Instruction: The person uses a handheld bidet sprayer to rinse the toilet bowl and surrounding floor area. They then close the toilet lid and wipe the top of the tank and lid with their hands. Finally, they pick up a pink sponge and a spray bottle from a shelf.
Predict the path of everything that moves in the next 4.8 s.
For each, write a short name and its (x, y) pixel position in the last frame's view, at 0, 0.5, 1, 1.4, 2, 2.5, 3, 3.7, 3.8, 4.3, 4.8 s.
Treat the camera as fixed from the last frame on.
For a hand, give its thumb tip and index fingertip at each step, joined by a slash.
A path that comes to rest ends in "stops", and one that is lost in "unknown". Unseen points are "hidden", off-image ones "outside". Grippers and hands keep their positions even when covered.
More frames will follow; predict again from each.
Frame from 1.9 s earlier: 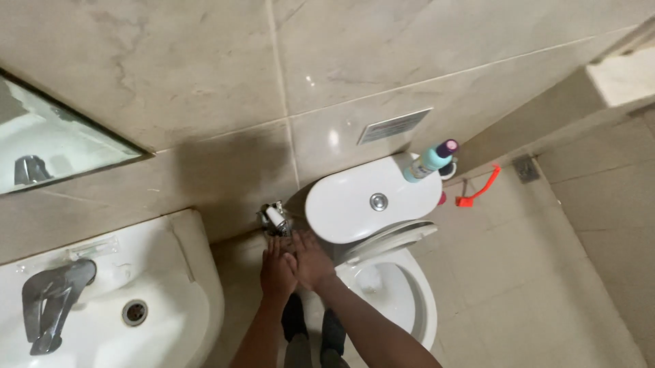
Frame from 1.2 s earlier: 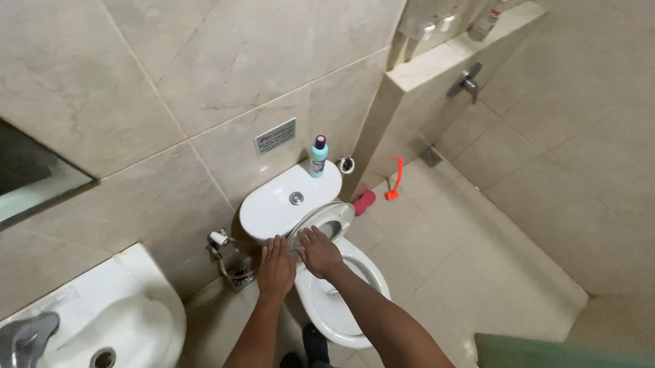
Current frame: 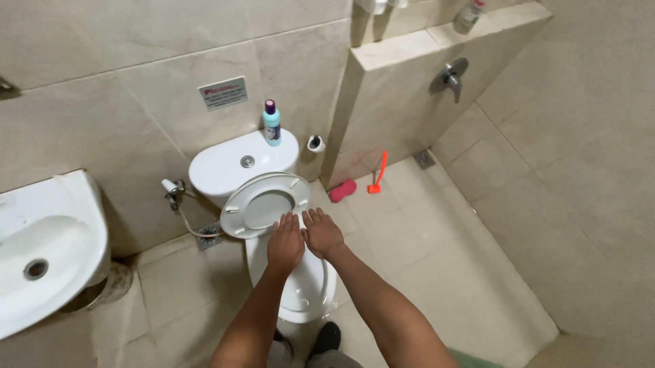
left hand: (301, 230)/(295, 216) (274, 197)/(266, 182) (258, 167)/(249, 155) (258, 170)/(249, 154) (262, 171)/(249, 153) (255, 171)/(246, 152) (250, 169)/(246, 154) (250, 167)/(247, 154) (249, 166)/(247, 154) (255, 175)/(246, 152) (254, 172)/(244, 151)
right hand: (303, 230)/(305, 212) (277, 197)/(277, 178) (258, 167)/(251, 153) (256, 165)/(251, 152) (257, 171)/(249, 150) (259, 174)/(248, 151) (254, 170)/(246, 150) stops

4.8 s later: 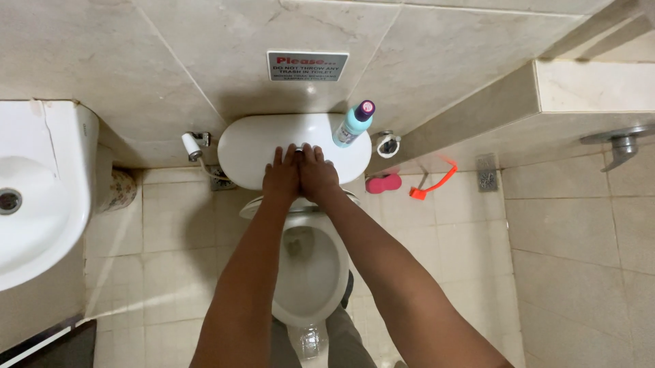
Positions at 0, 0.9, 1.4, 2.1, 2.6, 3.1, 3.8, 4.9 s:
white toilet lid: (301, 202) (301, 202) (308, 211) (312, 229) (305, 228) (299, 247) (311, 266) (304, 263)
white toilet seat: (301, 210) (301, 210) (308, 228) (312, 248) (307, 257) (303, 297) (321, 335) (315, 346)
left hand: (302, 184)/(298, 151) (309, 198)/(302, 181) (300, 217)/(302, 197) (308, 247)/(307, 229) (306, 265)/(307, 248) (302, 287)/(304, 276) (317, 332)/(320, 319) (318, 343)/(320, 330)
right hand: (300, 187)/(300, 152) (311, 199)/(311, 181) (320, 222)/(308, 197) (326, 251)/(315, 229) (320, 264)/(313, 243) (324, 302)/(311, 283) (330, 362)/(320, 352) (330, 345)/(333, 327)

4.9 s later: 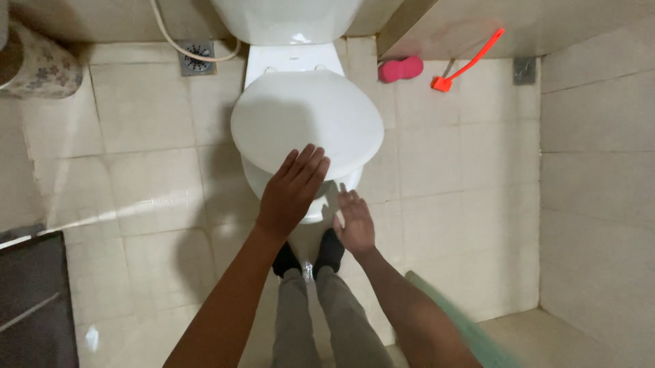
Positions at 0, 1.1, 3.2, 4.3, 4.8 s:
white toilet lid: (307, 123) (322, 154) stops
left hand: (322, 180)/(325, 158) (310, 227)/(309, 208) unknown
right hand: (336, 215)/(341, 193) (326, 229)/(315, 203) (606, 282)/(642, 258) (624, 143)/(651, 110) (595, 108)/(612, 76)

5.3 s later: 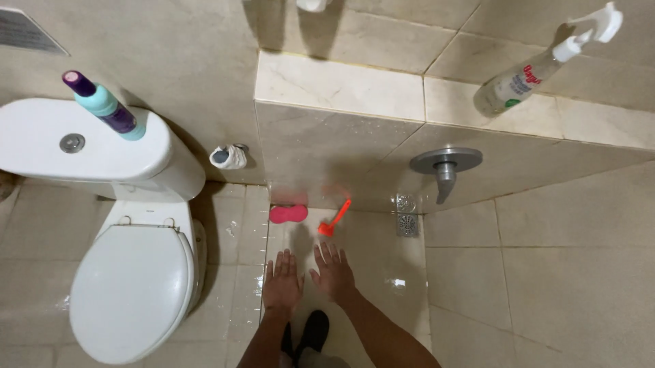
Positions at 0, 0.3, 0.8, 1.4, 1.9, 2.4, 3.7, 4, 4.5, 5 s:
pink sponge: (289, 214) (289, 214) (289, 214) (327, 202) (323, 204) (324, 244) (376, 106) (393, 99) (407, 103) (423, 108)
clear spray bottle with white trigger: (525, 79) (525, 79) (525, 79) (525, 79) (525, 79) (525, 79) (525, 79) (525, 79) (482, 80) (489, 103)
left hand: (303, 276)/(291, 255) (307, 262)/(297, 243) (323, 237)/(316, 218) (323, 215)/(323, 200) (321, 217)/(321, 204) (318, 262)/(318, 244) (335, 125)/(345, 96) (352, 121)/(345, 88) (413, 120)/(419, 70) (468, 120)/(468, 72)
right hand: (312, 273)/(318, 248) (313, 259)/(319, 237) (327, 234)/(330, 215) (333, 214)/(330, 200) (335, 216)/(329, 204) (352, 243)/(341, 233) (386, 130)/(378, 102) (408, 116)/(420, 88) (486, 40)/(518, 8) (480, 82)/(484, 51)

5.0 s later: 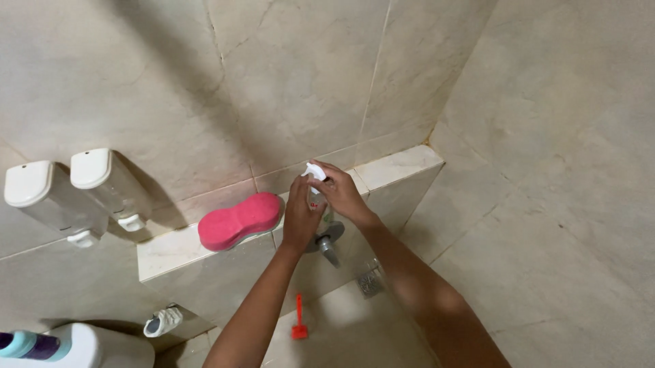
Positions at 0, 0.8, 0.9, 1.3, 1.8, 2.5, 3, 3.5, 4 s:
clear spray bottle with white trigger: (317, 194) (331, 245) (333, 246) (339, 260) (346, 262) (355, 261) (358, 262) (363, 263) (353, 255)
left hand: (323, 203)/(309, 178) (332, 241)/(331, 224) (334, 241)/(333, 225) (344, 246)/(341, 227) (352, 249)/(349, 229) (360, 253)/(358, 233) (366, 249)/(356, 228) (365, 251)/(356, 230) (356, 242)/(348, 224)
right hand: (311, 184)/(310, 166) (328, 236)/(330, 222) (330, 237)/(330, 227) (337, 240)/(334, 227) (345, 244)/(347, 229) (353, 248)/(354, 234) (358, 243)/(357, 229) (359, 247)/(354, 233) (347, 242)/(343, 227)

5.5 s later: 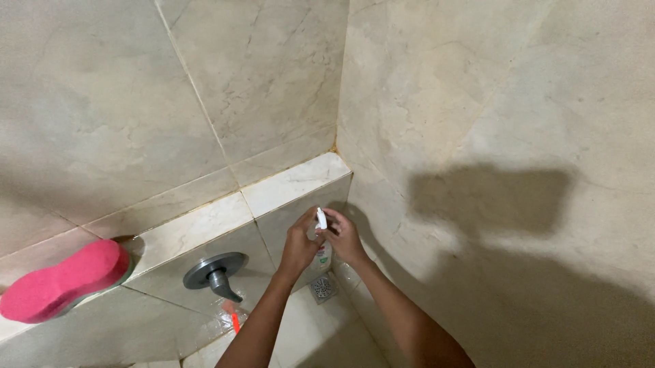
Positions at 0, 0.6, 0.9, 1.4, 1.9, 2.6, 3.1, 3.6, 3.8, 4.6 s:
left hand: (323, 234)/(316, 207) (323, 237)/(315, 214) (330, 238)/(320, 217) (331, 235)/(321, 216) (333, 228)/(320, 211) (336, 226)/(328, 210) (336, 227)/(328, 211) (335, 230)/(325, 212) (325, 230)/(316, 214) (324, 264)/(320, 241)
right hand: (318, 230)/(321, 211) (317, 249)/(314, 219) (314, 240)/(317, 220) (314, 227)/(318, 224) (316, 220)/(318, 218) (323, 217)/(329, 208) (324, 220)/(329, 215) (324, 218)/(325, 217) (324, 219)/(326, 218) (310, 221)/(317, 221)

